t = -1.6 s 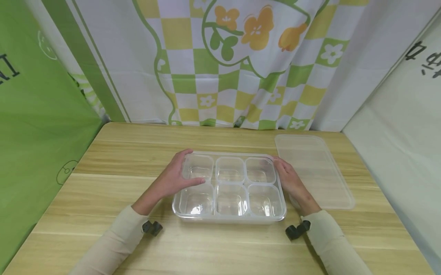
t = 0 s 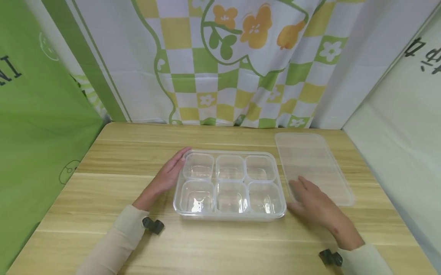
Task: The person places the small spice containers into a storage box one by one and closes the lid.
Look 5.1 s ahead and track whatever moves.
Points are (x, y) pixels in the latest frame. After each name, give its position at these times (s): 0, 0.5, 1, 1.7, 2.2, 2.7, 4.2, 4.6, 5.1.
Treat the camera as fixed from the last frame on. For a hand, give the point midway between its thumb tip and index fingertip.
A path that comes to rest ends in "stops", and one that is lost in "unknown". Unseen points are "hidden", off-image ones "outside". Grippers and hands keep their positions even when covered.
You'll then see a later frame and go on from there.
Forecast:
translucent storage box lid: (314, 168) (314, 168) (314, 168) (315, 155) (320, 148) (319, 150) (263, 126) (255, 122) (250, 123)
left hand: (191, 152) (191, 152) (191, 152) (191, 152) (191, 152) (190, 151) (196, 116) (203, 109) (201, 112)
right hand: (290, 190) (293, 191) (294, 192) (310, 173) (351, 161) (371, 158) (319, 116) (312, 109) (312, 105)

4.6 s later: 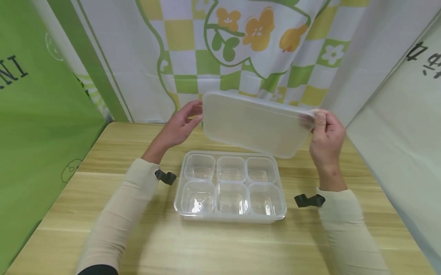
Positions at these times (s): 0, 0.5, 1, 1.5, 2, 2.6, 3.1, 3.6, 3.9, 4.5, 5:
translucent storage box lid: (256, 124) (252, 125) (248, 122) (246, 133) (243, 154) (234, 175) (233, 179) (231, 178) (231, 180) stops
left hand: (206, 110) (203, 113) (193, 114) (190, 123) (188, 136) (186, 148) (186, 151) (188, 148) (189, 148) (190, 152) (191, 153)
right hand: (314, 111) (314, 107) (307, 112) (307, 119) (307, 126) (288, 145) (282, 148) (279, 148) (278, 150) (275, 152) (274, 155)

